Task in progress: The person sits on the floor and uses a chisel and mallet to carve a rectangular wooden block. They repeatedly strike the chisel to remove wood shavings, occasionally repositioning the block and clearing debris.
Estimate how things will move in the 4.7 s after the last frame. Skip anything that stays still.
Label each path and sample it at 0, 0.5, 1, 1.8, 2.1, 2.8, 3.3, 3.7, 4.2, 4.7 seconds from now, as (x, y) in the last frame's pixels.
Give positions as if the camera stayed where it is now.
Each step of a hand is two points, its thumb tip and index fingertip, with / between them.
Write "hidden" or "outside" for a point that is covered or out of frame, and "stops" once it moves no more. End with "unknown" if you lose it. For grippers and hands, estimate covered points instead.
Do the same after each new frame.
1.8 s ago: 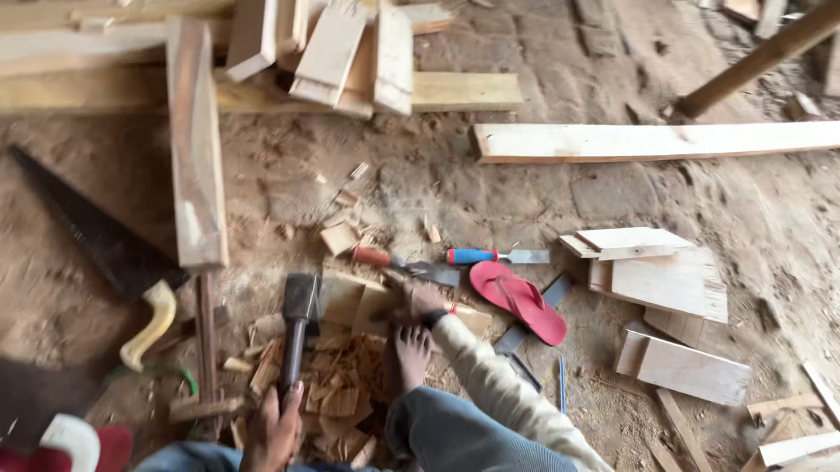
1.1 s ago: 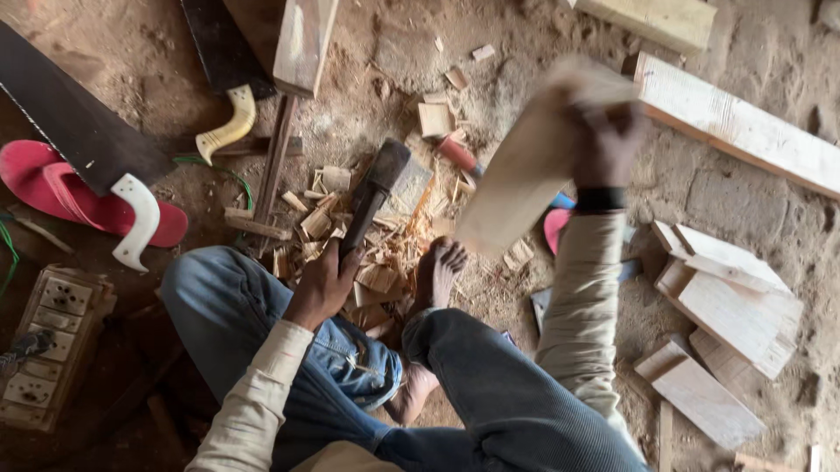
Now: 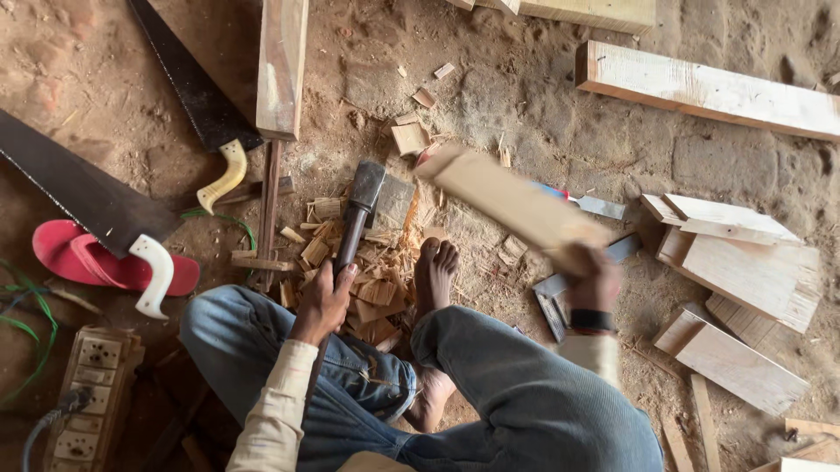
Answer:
long-handled metal adze hammer: (352, 236) (329, 233) (350, 223) (284, 251) (276, 282) (274, 318) (279, 287) (289, 292) (297, 307) (288, 288)
pale wooden board with notched ends: (509, 203) (821, 280) stops
pair of pale wooden boards: outside outside outside outside outside outside (510, 116) (541, 164) stops
pale wooden board with tenon ends: (433, 6) (433, 6) (433, 6) (433, 6) (433, 6) (433, 6) (433, 6) (433, 6) outside (501, 28)
left hand: (352, 269)/(347, 277) (332, 260)/(325, 274) (352, 244)/(339, 254) (305, 284)/(299, 288) (303, 310)/(298, 311) (305, 350)/(300, 341) (306, 309)/(305, 304) (319, 309)/(314, 305) (326, 332)/(321, 324) (313, 302)/(313, 299)
right hand: (599, 248)/(592, 239) (629, 267)/(624, 257) (450, 265)/(447, 260) (504, 183)/(499, 179) (503, 54)/(507, 58) (518, 11)/(502, 20) (575, 199)/(561, 201) (647, 201)/(685, 194) outside/(434, 9) (522, 45)/(518, 50)

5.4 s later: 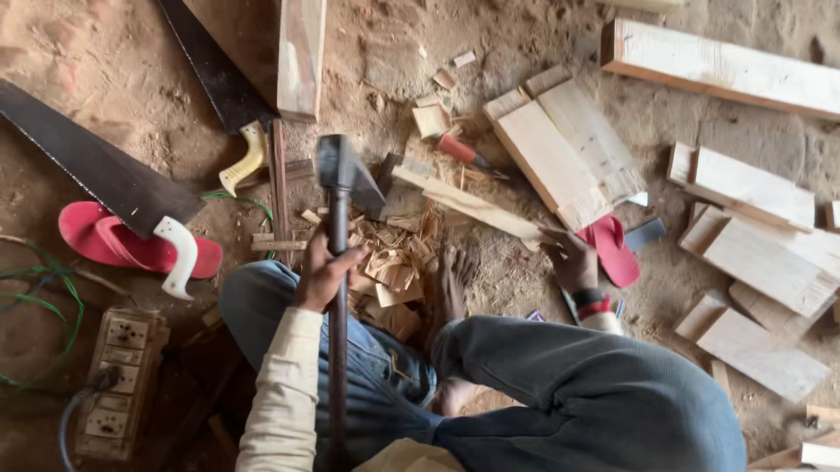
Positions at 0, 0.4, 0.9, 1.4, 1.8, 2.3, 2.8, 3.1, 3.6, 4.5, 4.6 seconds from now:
long-handled metal adze hammer: (337, 233) (356, 227) (359, 221) (379, 222) (370, 227) (364, 241) (364, 241) (362, 242) (365, 235) stops
pale wooden board with tenon ends: (475, 208) (469, 201) (475, 209) (467, 225) (453, 224) (482, 207) (478, 208) (479, 205) (476, 202) (476, 211) (478, 213)
left hand: (361, 254)/(351, 234) (374, 235)/(360, 227) (375, 230)/(362, 218) (396, 225)/(369, 198) (394, 232)/(374, 217) (387, 252)/(372, 246) (376, 252)/(378, 247) (361, 257)/(369, 258) (361, 253)/(363, 262) (365, 258)/(363, 268) (367, 260)/(365, 269)
right hand: (546, 245)/(546, 233) (521, 243)/(536, 207) (514, 231)/(515, 210) (501, 240)/(509, 209) (438, 203)/(445, 181) (463, 217)/(474, 185) (442, 221)/(466, 176) (449, 220)/(474, 197) (443, 213)/(475, 197) (445, 225)/(476, 209) (445, 226)/(476, 211)

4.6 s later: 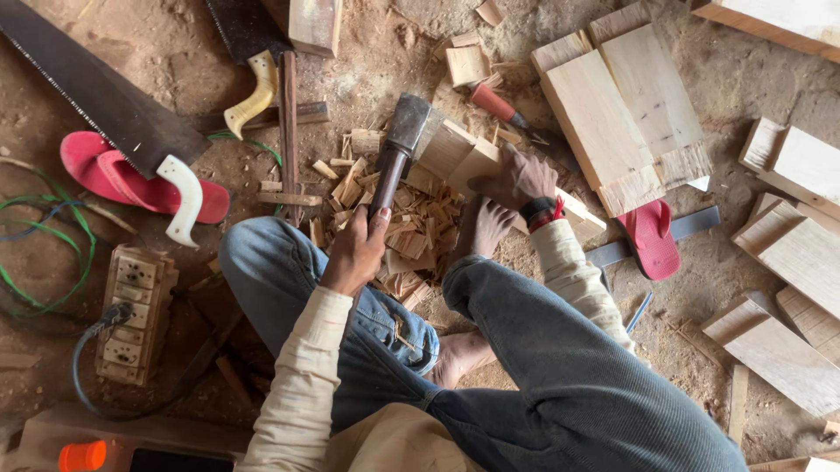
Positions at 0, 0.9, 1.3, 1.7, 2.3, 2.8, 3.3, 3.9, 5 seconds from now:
long-handled metal adze hammer: (386, 186) (420, 133) (430, 160) (436, 138) (443, 151) (448, 139) (459, 131) (453, 142) (455, 117)
left hand: (382, 216)/(380, 223) (421, 183)/(422, 180) (431, 187)/(434, 198) (427, 182)/(430, 191) (438, 186)/(442, 194) (440, 185)/(440, 190) (438, 189)/(440, 193) (436, 189)/(435, 199) (427, 184)/(429, 185)

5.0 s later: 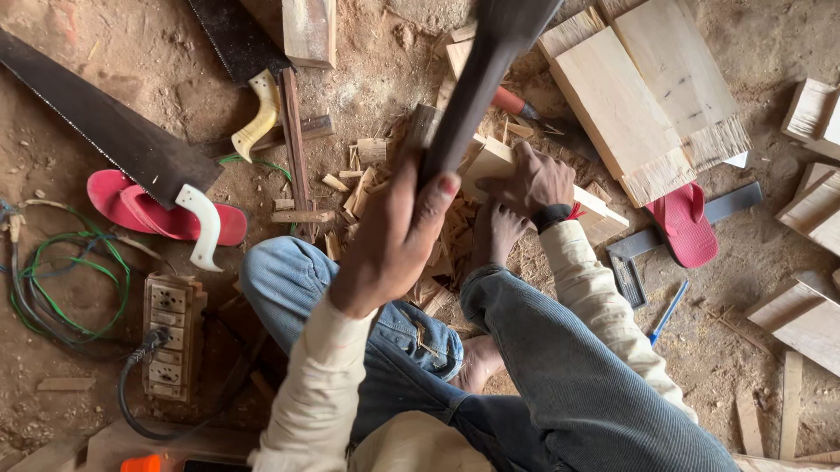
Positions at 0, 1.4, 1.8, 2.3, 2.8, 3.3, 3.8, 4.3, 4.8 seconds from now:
long-handled metal adze hammer: (459, 121) (436, 165) (455, 128) (455, 96) (433, 106) (444, 147) (425, 179) (430, 182) (419, 183)
left hand: (436, 194)/(439, 192) (435, 193)/(434, 182) (437, 189)/(442, 188) (429, 182)/(439, 174) (413, 180)/(425, 171) (434, 187)/(433, 190) (420, 199)/(419, 197) (423, 209)/(426, 208) (414, 225)/(422, 228)
right hand: (478, 185)/(521, 166) (484, 183)/(517, 151) (481, 184)/(522, 164) (479, 187)/(520, 164) (481, 185)/(524, 164) (480, 183)/(519, 154) (489, 180)/(519, 147) (486, 186)/(521, 156) (481, 186)/(521, 164)

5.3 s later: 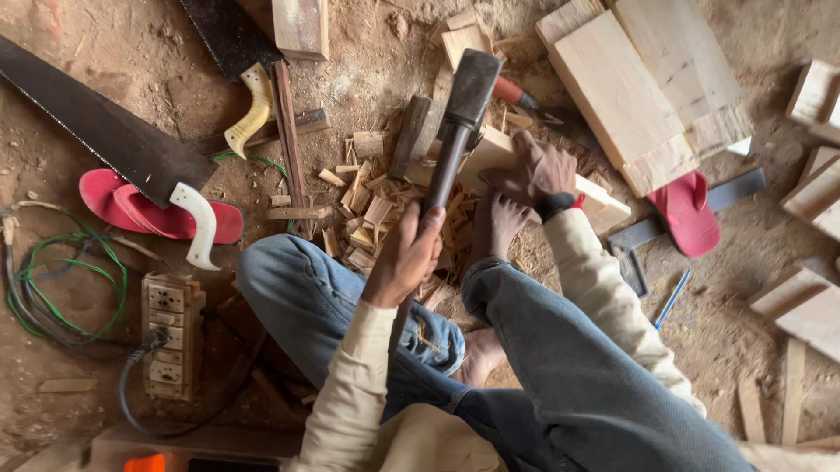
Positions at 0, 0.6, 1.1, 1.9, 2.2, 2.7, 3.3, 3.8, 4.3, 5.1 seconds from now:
long-handled metal adze hammer: (445, 168) (447, 170) (447, 139) (423, 179) (424, 116) (393, 196) (380, 199) (394, 197) stops
left hand: (438, 195)/(440, 210) (440, 203)/(442, 215) (436, 197)/(440, 206) (414, 217)/(421, 216) (407, 192)/(415, 199) (388, 230)/(391, 239) (385, 231)/(387, 239) (398, 234)/(394, 243) (400, 228)/(398, 240) (398, 230)/(398, 238)
right hand: (487, 178)/(522, 146) (478, 181)/(519, 155) (478, 179)/(520, 157) (503, 161)/(521, 126) (480, 177)/(520, 153) (486, 167)/(516, 108) (455, 168)/(445, 138) (494, 154)/(526, 77) (499, 168)/(490, 126) (492, 158)/(512, 119)

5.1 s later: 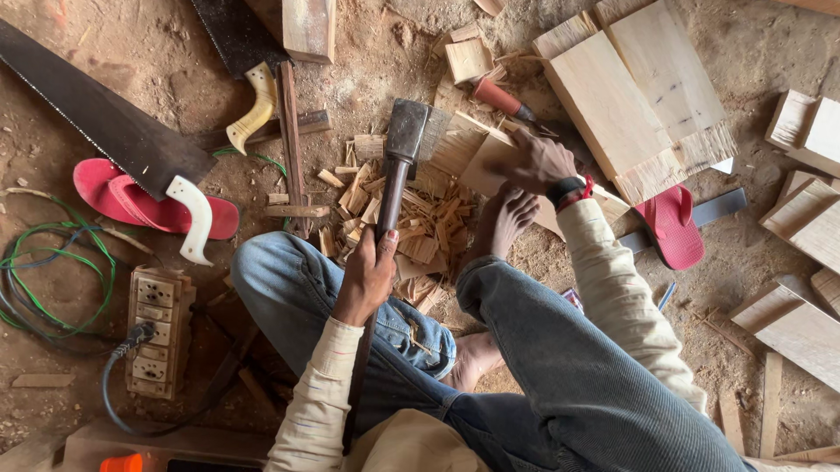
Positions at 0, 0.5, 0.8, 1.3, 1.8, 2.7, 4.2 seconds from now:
long-handled metal adze hammer: (391, 199) (406, 176) (446, 135) (458, 112) (443, 104) (455, 164) (454, 109)
pale wooden board with tenon ends: (525, 173) (524, 181) (526, 187) stops
left hand: (392, 235)/(392, 243) (404, 221)/(404, 225) (427, 203)/(428, 196) (431, 198)/(429, 195) (422, 198)/(425, 188) (448, 205)/(449, 213) (420, 200)/(422, 190)
right hand: (487, 169)/(507, 132) (472, 186)/(508, 161) stops

